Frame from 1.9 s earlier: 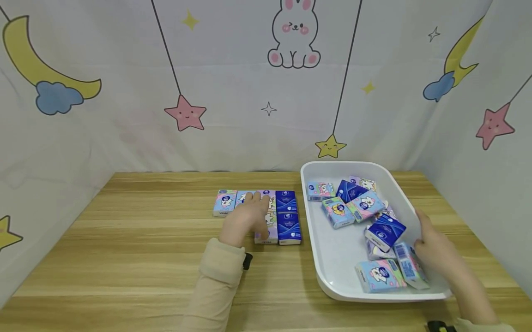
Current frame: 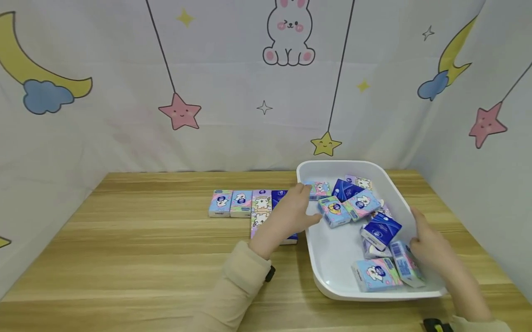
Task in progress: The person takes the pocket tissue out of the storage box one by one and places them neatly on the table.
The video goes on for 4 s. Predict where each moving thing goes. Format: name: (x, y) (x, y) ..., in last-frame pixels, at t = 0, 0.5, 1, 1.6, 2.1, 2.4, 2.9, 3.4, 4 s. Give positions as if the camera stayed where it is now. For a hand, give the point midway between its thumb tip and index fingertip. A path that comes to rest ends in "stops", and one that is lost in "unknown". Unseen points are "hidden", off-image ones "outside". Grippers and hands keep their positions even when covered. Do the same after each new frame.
left hand: (310, 199) (322, 199) (326, 202) (328, 206) (327, 211) (328, 212) (330, 215) (331, 217) (335, 216)

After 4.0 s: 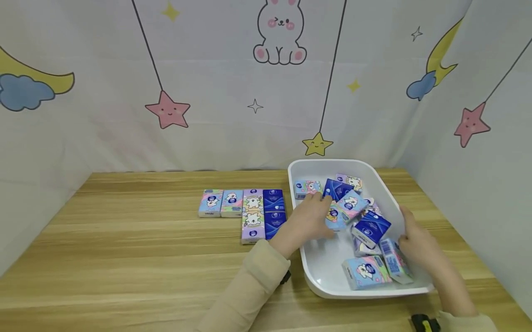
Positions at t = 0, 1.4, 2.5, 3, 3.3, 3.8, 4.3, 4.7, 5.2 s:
pastel blue tissue pack with yellow cartoon: (332, 217) (316, 213) (297, 214) (291, 214) (286, 215) (275, 216) (255, 220) (241, 218) (233, 222)
left hand: (326, 215) (308, 214) (290, 214) (283, 214) (280, 214) (269, 216) (250, 220) (237, 218) (227, 217)

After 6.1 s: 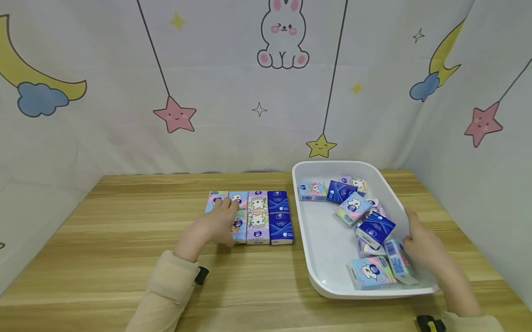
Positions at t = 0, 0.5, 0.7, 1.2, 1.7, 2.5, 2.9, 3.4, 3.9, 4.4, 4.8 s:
left hand: (231, 223) (231, 223) (231, 222) (231, 222) (231, 224) (236, 219) (242, 217) (262, 214) (291, 221) (314, 235) (329, 243)

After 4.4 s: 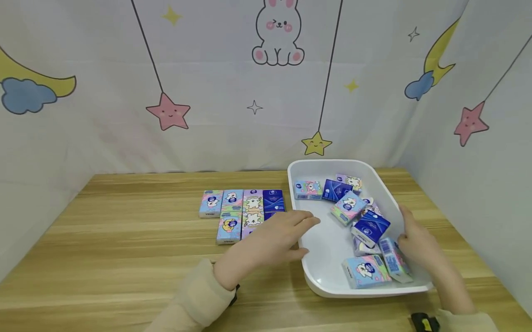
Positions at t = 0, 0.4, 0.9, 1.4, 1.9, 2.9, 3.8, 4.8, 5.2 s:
pastel blue tissue pack with white cartoon: (367, 270) (367, 270) (367, 270) (367, 270) (367, 270) (371, 274) (363, 273) (350, 262) (347, 256)
left hand: (309, 234) (324, 242) (333, 250) (342, 257) (350, 267) (367, 274) (357, 271) (347, 257) (342, 252)

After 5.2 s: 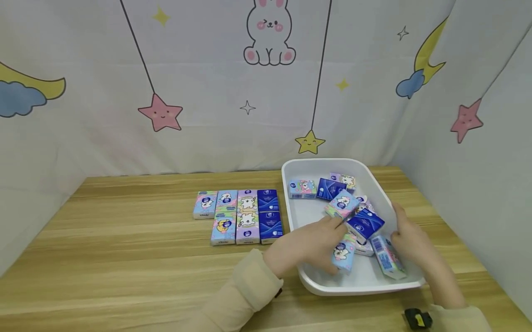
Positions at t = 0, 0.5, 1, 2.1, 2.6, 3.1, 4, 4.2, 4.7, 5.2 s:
pastel blue tissue pack with white cartoon: (342, 254) (339, 249) (331, 245) (312, 232) (303, 226) (283, 222) (247, 217) (237, 216) (216, 214) (203, 221)
left hand: (336, 250) (333, 246) (326, 243) (310, 231) (300, 225) (281, 220) (246, 214) (238, 214) (219, 212) (202, 212)

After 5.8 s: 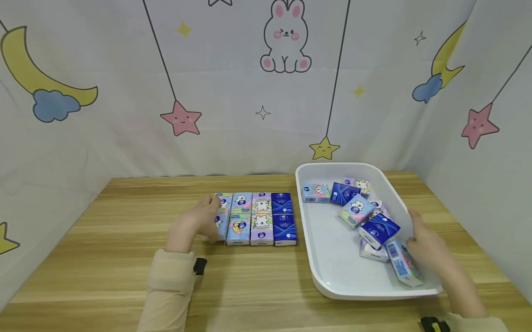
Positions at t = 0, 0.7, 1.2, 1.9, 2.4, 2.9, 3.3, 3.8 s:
left hand: (212, 216) (213, 222) (215, 222) (214, 220) (219, 214) (240, 203) (265, 197) (302, 204)

